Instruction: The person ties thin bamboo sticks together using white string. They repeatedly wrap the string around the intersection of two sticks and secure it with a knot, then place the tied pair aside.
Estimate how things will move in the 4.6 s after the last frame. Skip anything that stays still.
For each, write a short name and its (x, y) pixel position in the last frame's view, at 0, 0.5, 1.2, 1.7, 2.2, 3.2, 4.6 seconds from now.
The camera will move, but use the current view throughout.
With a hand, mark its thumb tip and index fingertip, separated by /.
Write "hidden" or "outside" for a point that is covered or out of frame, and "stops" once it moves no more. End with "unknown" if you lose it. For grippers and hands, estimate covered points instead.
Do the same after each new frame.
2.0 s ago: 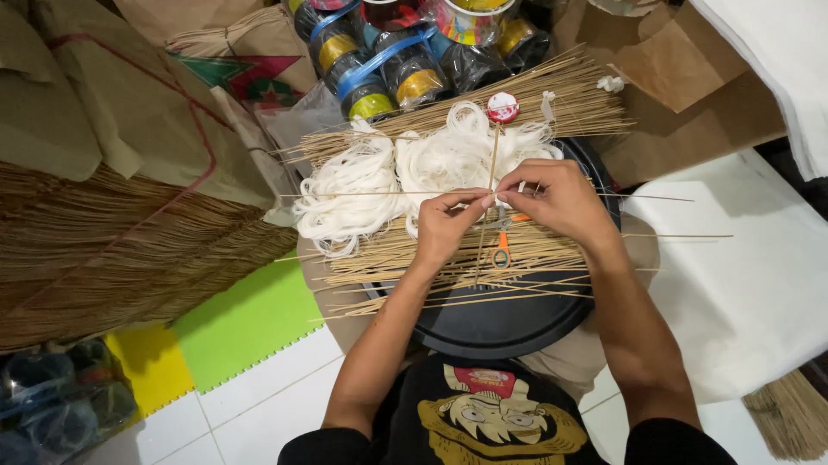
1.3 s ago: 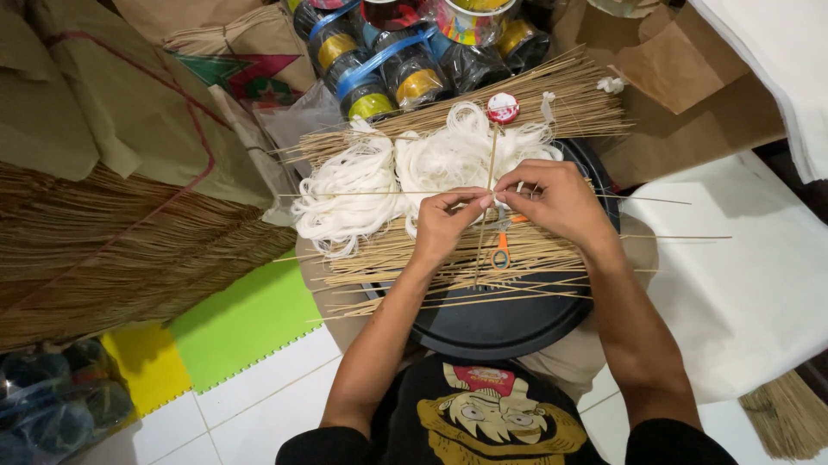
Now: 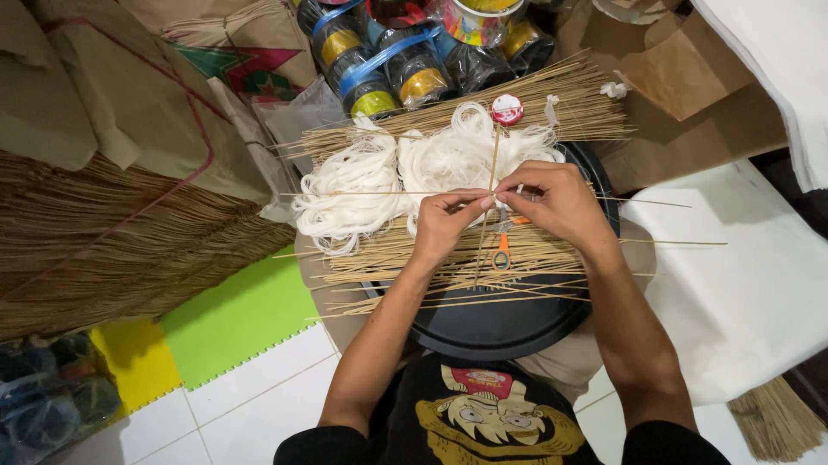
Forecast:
crossed pair of thin bamboo sticks: (492, 194) (491, 192) (490, 192) (490, 189) (486, 186) (467, 184) (477, 185)
left hand: (493, 203)/(490, 195) (495, 201)/(491, 193) (492, 200)/(490, 191) (494, 197)/(489, 188) (492, 195)/(486, 186) (468, 192)/(466, 184) (481, 195)/(478, 185)
right hand: (505, 197)/(496, 192) (505, 194)/(495, 191) (501, 195)/(492, 190) (504, 191)/(494, 182) (507, 189)/(499, 176) (467, 76)/(467, 86) (565, 115)/(565, 108)

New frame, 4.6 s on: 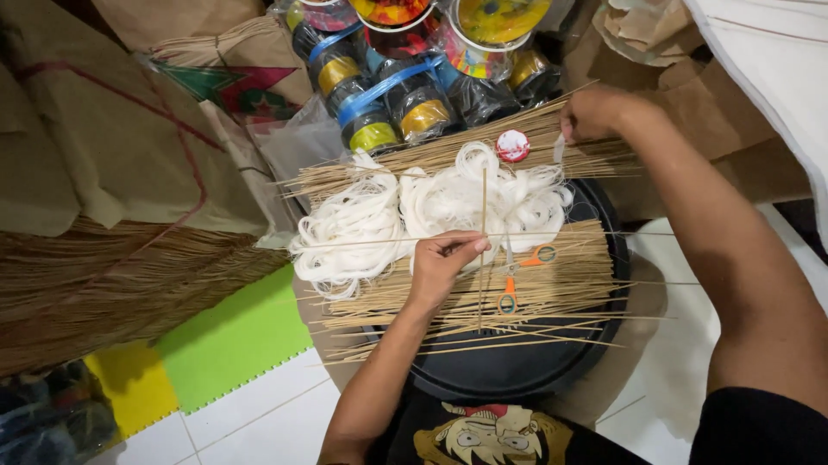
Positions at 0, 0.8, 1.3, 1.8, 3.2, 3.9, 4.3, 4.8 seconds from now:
right hand: (571, 148)/(571, 140) (576, 153)/(573, 157) (583, 153)/(558, 150) (584, 110)/(584, 120) unknown

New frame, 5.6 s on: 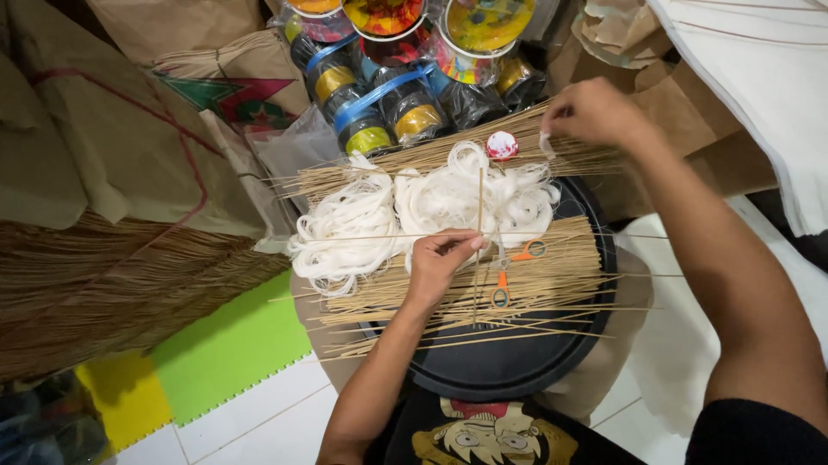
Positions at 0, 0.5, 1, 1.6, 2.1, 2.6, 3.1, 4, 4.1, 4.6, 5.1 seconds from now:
crossed pair of thin bamboo sticks: (480, 234) (460, 233) (448, 219) (483, 222) (486, 227) (479, 230) (481, 225) (483, 222) (484, 223) (485, 231) (494, 237)
left hand: (481, 242)/(481, 235) (463, 242)/(462, 234) (451, 227)/(449, 218) (486, 228)/(481, 219) (492, 234)/(489, 225) (488, 237)/(484, 227) (485, 233)/(482, 223) (488, 231)/(483, 221) (488, 231)/(484, 221) (488, 242)/(485, 233) (497, 250)/(494, 240)
right hand: (548, 127)/(545, 132) (665, 163)/(657, 171) (681, 236)/(675, 248) (492, 270)/(489, 268) (480, 235)/(482, 229) (480, 239)/(482, 235) (501, 234)/(498, 232) (495, 238)/(494, 240) (490, 247)/(492, 247) (478, 236)/(479, 232) (482, 227)/(486, 223)

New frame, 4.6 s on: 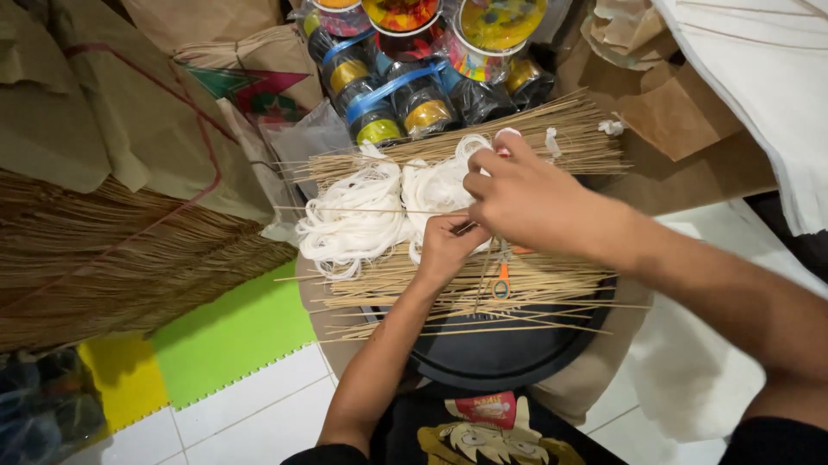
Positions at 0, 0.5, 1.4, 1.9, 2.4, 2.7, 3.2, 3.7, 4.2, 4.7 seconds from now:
crossed pair of thin bamboo sticks: (493, 217) (502, 222) (498, 231) (502, 245) (484, 230) (485, 226) stops
left hand: (494, 230)/(493, 221) (503, 235)/(501, 225) (501, 245)/(499, 236) (499, 257)/(498, 248) (485, 243)/(482, 233) (486, 237)/(482, 227) stops
right hand: (486, 219)/(487, 215) (491, 208)/(494, 205) (507, 203)/(497, 199) (530, 224)/(524, 222) (503, 201)/(499, 198) (498, 221)/(496, 217) (506, 233)/(502, 227) (512, 240)/(504, 231) (505, 246)/(504, 240) (503, 253)/(513, 237)

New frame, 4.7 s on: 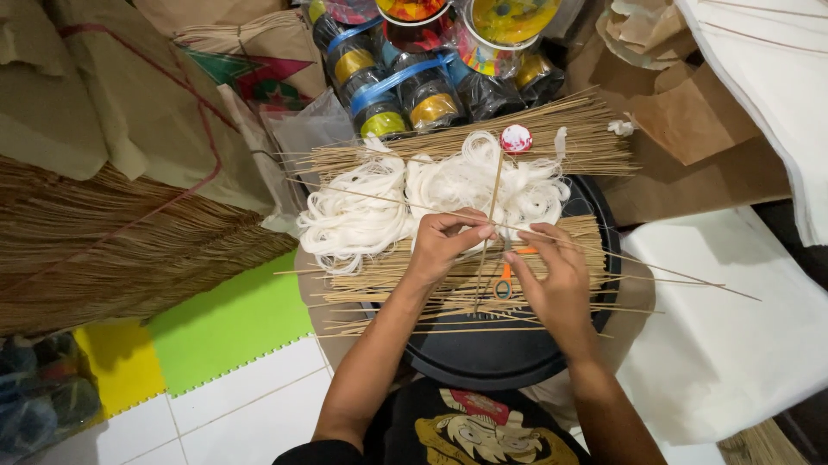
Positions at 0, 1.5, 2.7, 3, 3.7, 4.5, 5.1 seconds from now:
right hand: (508, 254)/(519, 238) (504, 207)/(498, 211) (499, 222)/(503, 219) (499, 228)/(503, 222) (501, 234)/(505, 227) (491, 208)/(499, 216) (521, 312)/(516, 316)

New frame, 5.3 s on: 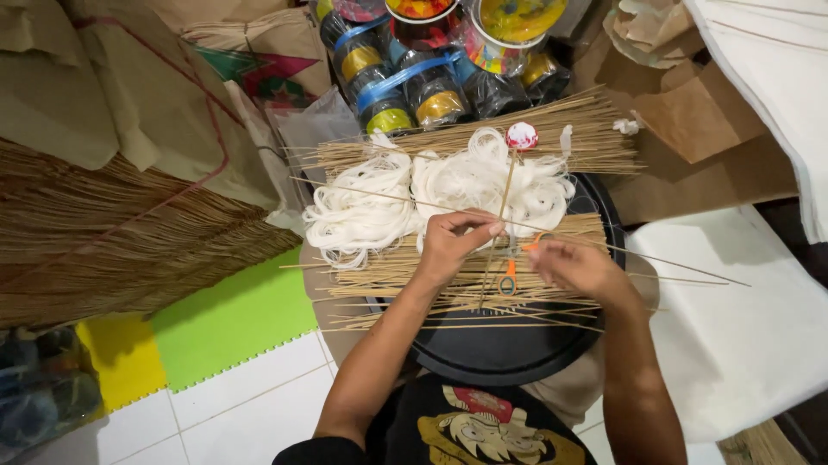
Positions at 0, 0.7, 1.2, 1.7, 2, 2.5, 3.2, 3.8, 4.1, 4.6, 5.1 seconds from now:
left hand: (502, 230)/(499, 223) (511, 241)/(507, 232) (516, 244)/(512, 233) (511, 237)/(508, 227) (510, 234)/(507, 227) stops
right hand: (543, 260)/(535, 267) (500, 211)/(488, 222) (505, 217)/(505, 228) (509, 214)/(502, 220) (509, 215)/(506, 220) (508, 214)/(508, 220) (510, 222)/(507, 215) (512, 228)/(504, 218) (509, 228)/(506, 217) stops

